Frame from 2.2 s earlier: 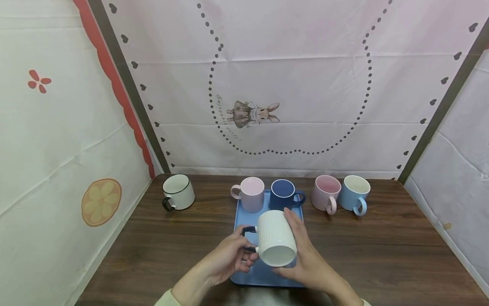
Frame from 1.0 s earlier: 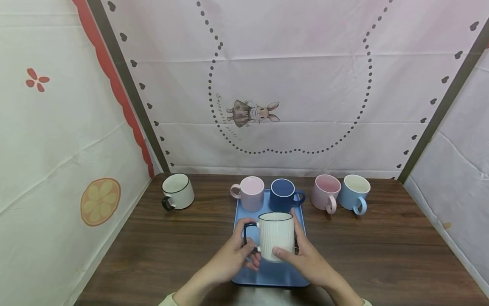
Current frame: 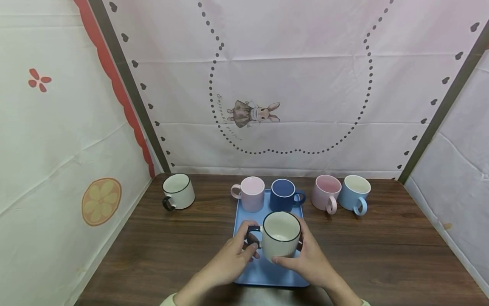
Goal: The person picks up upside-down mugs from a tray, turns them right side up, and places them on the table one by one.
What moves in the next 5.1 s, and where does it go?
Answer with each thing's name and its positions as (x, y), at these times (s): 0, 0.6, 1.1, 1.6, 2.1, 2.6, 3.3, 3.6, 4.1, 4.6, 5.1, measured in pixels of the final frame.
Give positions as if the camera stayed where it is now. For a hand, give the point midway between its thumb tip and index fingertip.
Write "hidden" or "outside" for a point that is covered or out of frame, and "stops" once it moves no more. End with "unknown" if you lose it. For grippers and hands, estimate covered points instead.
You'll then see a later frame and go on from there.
white ribbed mug with dark rim and handle: (280, 236) (280, 238) (280, 240) (279, 240) (275, 238) (275, 238) (273, 236) (270, 233) (250, 214) (222, 196) (211, 193)
left hand: (249, 234) (250, 234) (250, 238) (249, 237) (245, 237) (245, 237) (243, 235) (241, 233) (222, 217) (200, 207) (194, 204)
right hand: (269, 233) (270, 236) (268, 239) (269, 238) (281, 238) (295, 237) (296, 243) stops

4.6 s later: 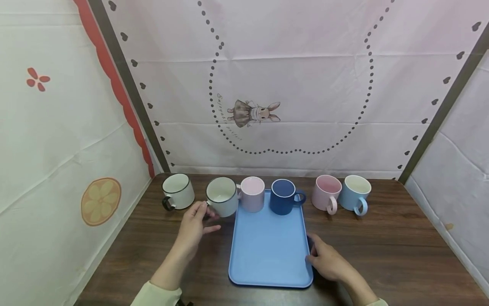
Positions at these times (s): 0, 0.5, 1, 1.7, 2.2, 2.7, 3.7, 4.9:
white ribbed mug with dark rim and handle: (222, 196) (211, 193) (206, 192) stops
left hand: (200, 207) (194, 204) (193, 202) (194, 201) (193, 202) (189, 200) (206, 206) (219, 209)

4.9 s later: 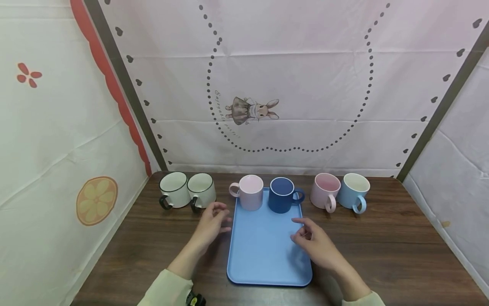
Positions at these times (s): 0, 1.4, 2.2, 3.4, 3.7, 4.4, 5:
light pink mug: (251, 192) (251, 192) (251, 194) (259, 201) (261, 205) (268, 220) (272, 231)
left hand: (217, 208) (221, 185) (224, 189) (228, 197) (230, 202) (236, 217) (239, 228)
right hand: (281, 226) (248, 201) (249, 204) (257, 202) (260, 206) (264, 220) (263, 230)

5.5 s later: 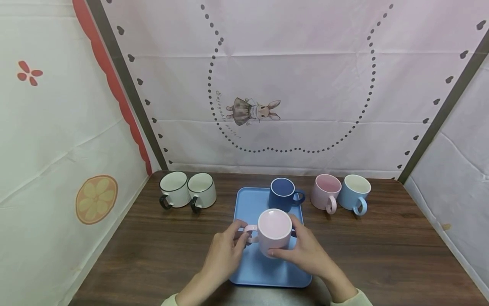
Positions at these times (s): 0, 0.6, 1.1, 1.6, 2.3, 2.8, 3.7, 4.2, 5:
right hand: (262, 231) (262, 231) (263, 230) (263, 230) (261, 233) (259, 235) (266, 228) (268, 220) (266, 223)

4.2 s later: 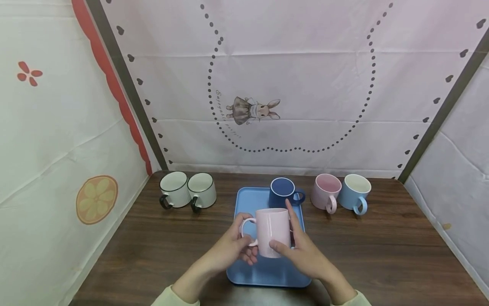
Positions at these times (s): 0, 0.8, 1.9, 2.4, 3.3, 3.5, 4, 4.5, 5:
light pink mug: (273, 232) (273, 233) (275, 236) (275, 237) (267, 234) (265, 233) (256, 231) (237, 224) (206, 219)
left hand: (246, 229) (248, 225) (250, 234) (249, 237) (241, 237) (239, 237) (231, 236) (212, 233) (181, 233)
right hand: (268, 219) (266, 222) (262, 234) (263, 235) (287, 228) (291, 230) (296, 238) stops

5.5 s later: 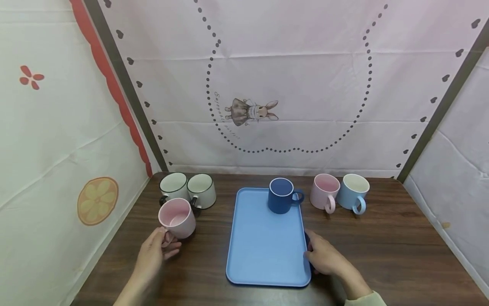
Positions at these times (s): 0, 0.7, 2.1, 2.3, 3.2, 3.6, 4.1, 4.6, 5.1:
left hand: (159, 233) (157, 232) (155, 224) (157, 226) (209, 225) (226, 219) (243, 208) (256, 197) (264, 194)
right hand: (295, 240) (295, 240) (295, 240) (295, 240) (291, 237) (293, 228) (298, 214) (297, 204) (294, 200)

